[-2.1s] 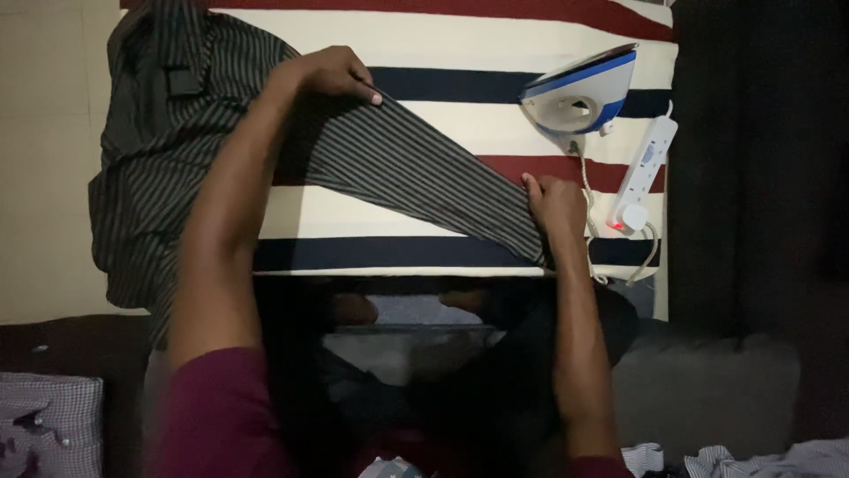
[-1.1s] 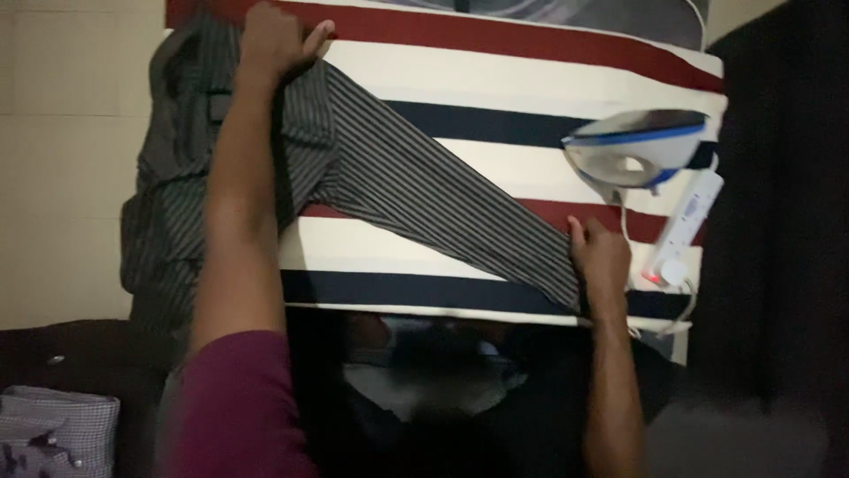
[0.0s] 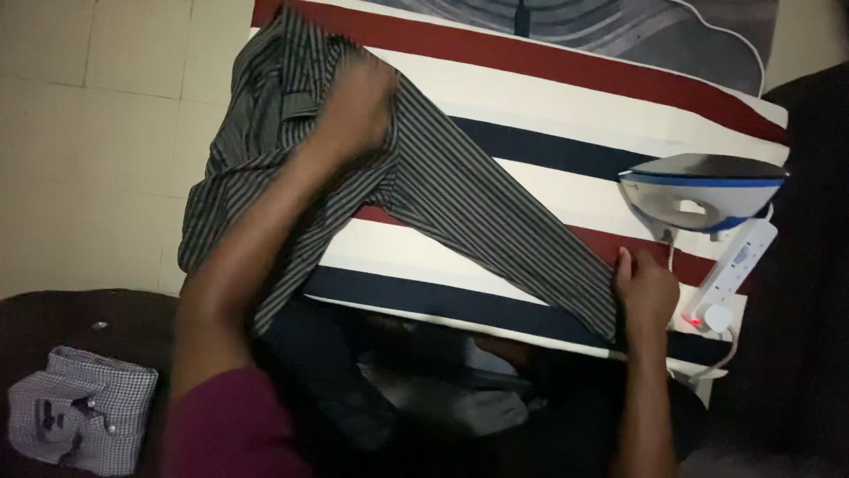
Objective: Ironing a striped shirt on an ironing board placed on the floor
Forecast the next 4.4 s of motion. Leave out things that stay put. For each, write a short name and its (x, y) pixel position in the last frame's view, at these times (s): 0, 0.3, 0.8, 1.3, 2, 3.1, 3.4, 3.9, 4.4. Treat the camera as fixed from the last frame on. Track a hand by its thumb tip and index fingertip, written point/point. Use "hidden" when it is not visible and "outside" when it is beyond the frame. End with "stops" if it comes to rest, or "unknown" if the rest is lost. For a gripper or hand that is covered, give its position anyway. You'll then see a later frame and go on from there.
dark striped shirt: (361, 166) (370, 164) (367, 173) (386, 174) (380, 160) (380, 152) (385, 152) (394, 164) (401, 196)
blue and white iron: (700, 194) (700, 194) (700, 194) (700, 194) (712, 215) (554, 243) (559, 243) (552, 225) (650, 276)
left hand: (378, 103)/(387, 86) (420, 243)/(429, 196) (397, 238)/(400, 226) (482, 220)/(470, 189) (509, 186)/(517, 158) (504, 152)/(506, 151) (502, 149)/(491, 137) (481, 110)/(469, 111) (535, 216)/(526, 177)
right hand: (623, 250)/(636, 267) (540, 284)/(553, 255) (517, 296)/(518, 289) (623, 261)/(649, 265) (714, 211)/(742, 213) (543, 228)/(565, 221) (548, 228)/(569, 221) (545, 219)/(566, 207) (651, 275)/(671, 262)

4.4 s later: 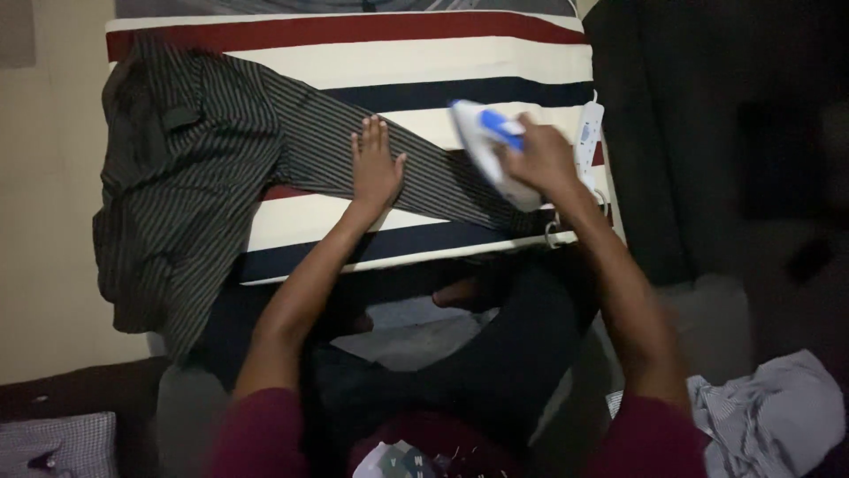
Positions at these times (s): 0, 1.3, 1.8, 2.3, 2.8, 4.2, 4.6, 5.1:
blue and white iron: (496, 153) (563, 142) (564, 150) (560, 140) (560, 132) (517, 165) (471, 196) (497, 206)
left hand: (405, 155)/(383, 123) (538, 213)/(525, 187) (523, 207)/(509, 181) (523, 203)/(516, 183) (533, 202)/(524, 183) (420, 175)/(409, 148) (366, 159)/(356, 132) (383, 154)/(378, 131)
right hand: (496, 151)/(509, 137) (602, 156)/(580, 130) (583, 173)/(568, 139) (588, 178)/(564, 131) (552, 164)/(563, 129) (513, 165)/(531, 160) (456, 192)/(469, 170) (483, 203)/(501, 184)

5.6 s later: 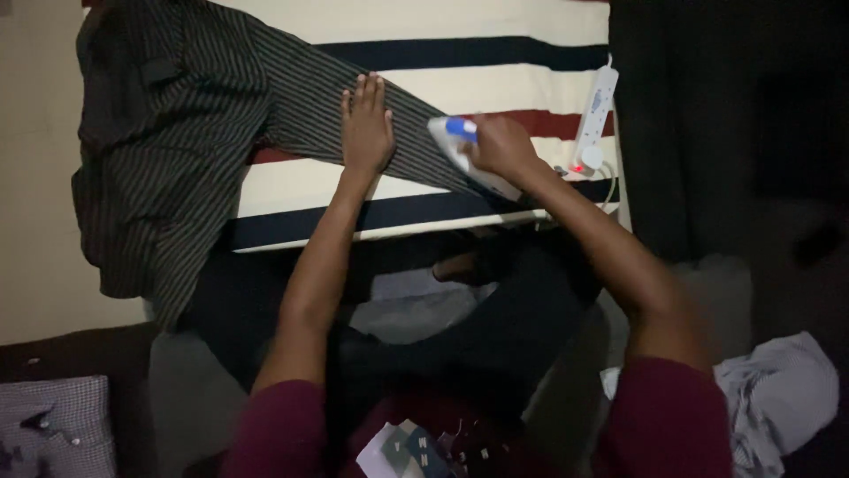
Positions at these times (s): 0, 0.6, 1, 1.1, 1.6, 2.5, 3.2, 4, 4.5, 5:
blue and white iron: (474, 155) (498, 169) (535, 175) (539, 183) (477, 160) (482, 164) (511, 164) (583, 178) (578, 154) (460, 156)
left hand: (387, 110)/(376, 77) (395, 108)/(378, 76) (465, 134)/(436, 101) (456, 134)/(432, 101) (397, 125)/(381, 92) (392, 128)/(376, 95) (397, 127)/(380, 95) (472, 156)/(458, 123) (534, 212)/(530, 175) (504, 245)/(516, 231)
right hand: (458, 155)/(467, 133) (482, 162)/(505, 147) (520, 171)/(544, 157) (522, 174)/(545, 157) (470, 156)/(484, 133) (472, 163)/(489, 140) (502, 155)/(522, 140) (576, 185)/(587, 171) (570, 152)/(594, 135) (452, 158)/(462, 133)

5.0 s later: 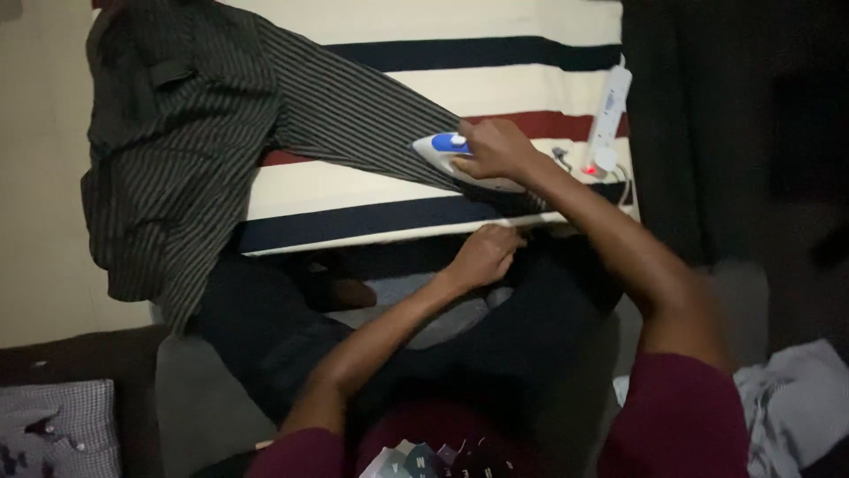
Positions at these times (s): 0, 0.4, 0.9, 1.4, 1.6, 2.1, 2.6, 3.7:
blue and white iron: (467, 161) (461, 159) (456, 172) (445, 164) (445, 166) (446, 167) (448, 164) (417, 126)
left hand: (509, 250)/(520, 236) (387, 103)/(381, 84) (430, 104)/(411, 91) (451, 125)/(454, 112) (460, 137)/(469, 124) (470, 140)/(472, 133) (458, 130)/(456, 128) (310, 58)/(291, 52)
right hand: (458, 162)/(469, 138) (450, 156)/(469, 140) (445, 173)/(460, 157) (434, 169)/(453, 154) (434, 169)/(453, 155) (425, 166)/(445, 152) (424, 166)/(441, 153) (403, 122)/(422, 108)

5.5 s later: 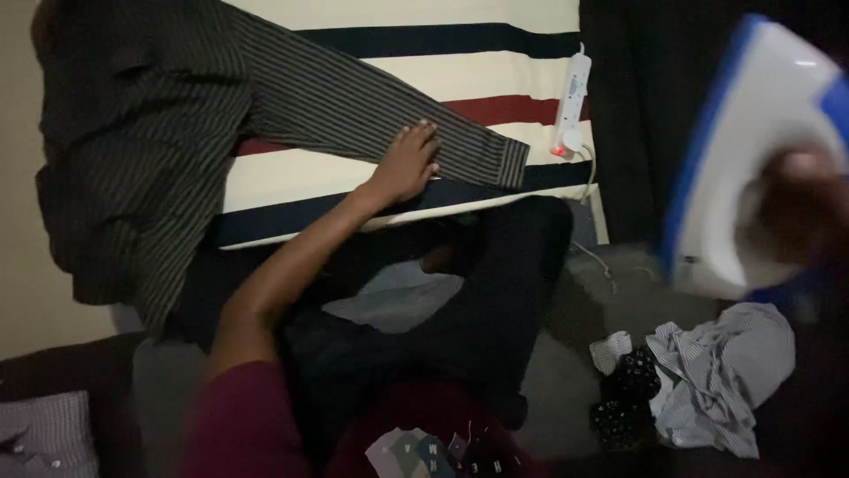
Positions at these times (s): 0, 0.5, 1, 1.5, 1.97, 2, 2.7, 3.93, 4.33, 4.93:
dark striped shirt: (225, 101) (225, 101) (225, 101) (212, 83) (209, 76) (209, 76) (223, 78) stops
blue and white iron: (756, 159) (379, 111) (386, 110) (343, 114) (303, 105) (304, 105) (466, 121) (802, 110) (832, 145) (380, 97)
left hand: (433, 164)/(434, 140) (290, 111)/(272, 84) (246, 127)/(245, 75) (209, 101)/(216, 88) (200, 107)/(207, 98) (197, 105)/(205, 97) (375, 80)/(357, 42) (369, 72)/(339, 40) (373, 76)/(345, 44) (289, 81)/(293, 52)
right hand: (786, 163)/(779, 159) (368, 106)/(383, 94) (376, 118)/(387, 98) (337, 116)/(348, 100) (300, 110)/(314, 93) (300, 109)/(315, 93) (450, 114)/(454, 90) (784, 132)/(797, 128) (847, 161)/(841, 141) (364, 78)/(379, 71)

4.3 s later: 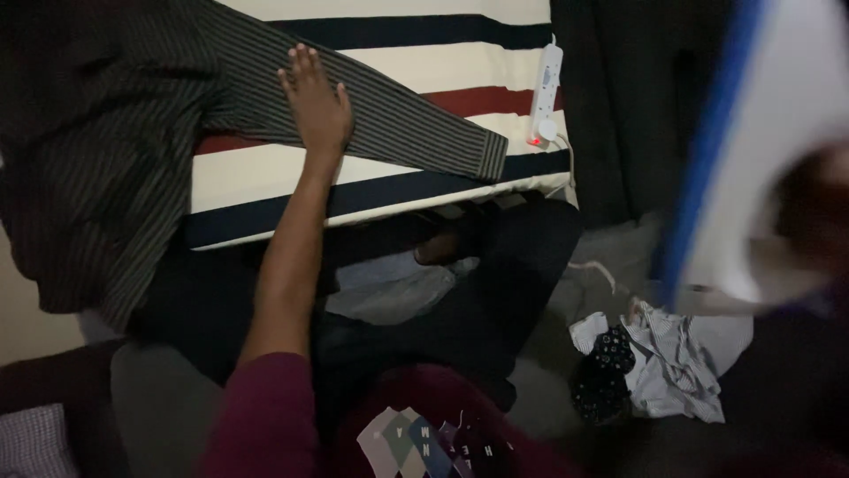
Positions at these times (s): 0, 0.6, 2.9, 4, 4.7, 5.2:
blue and white iron: (763, 159) (345, 103) (197, 25) outside (300, 84) (261, 34)
left hand: (338, 80)/(307, 48) (249, 87)/(252, 57) unknown
right hand: (775, 176)/(772, 154) (327, 85)/(343, 77) outside outside (280, 70)/(299, 58) (244, 18)/(263, 5)

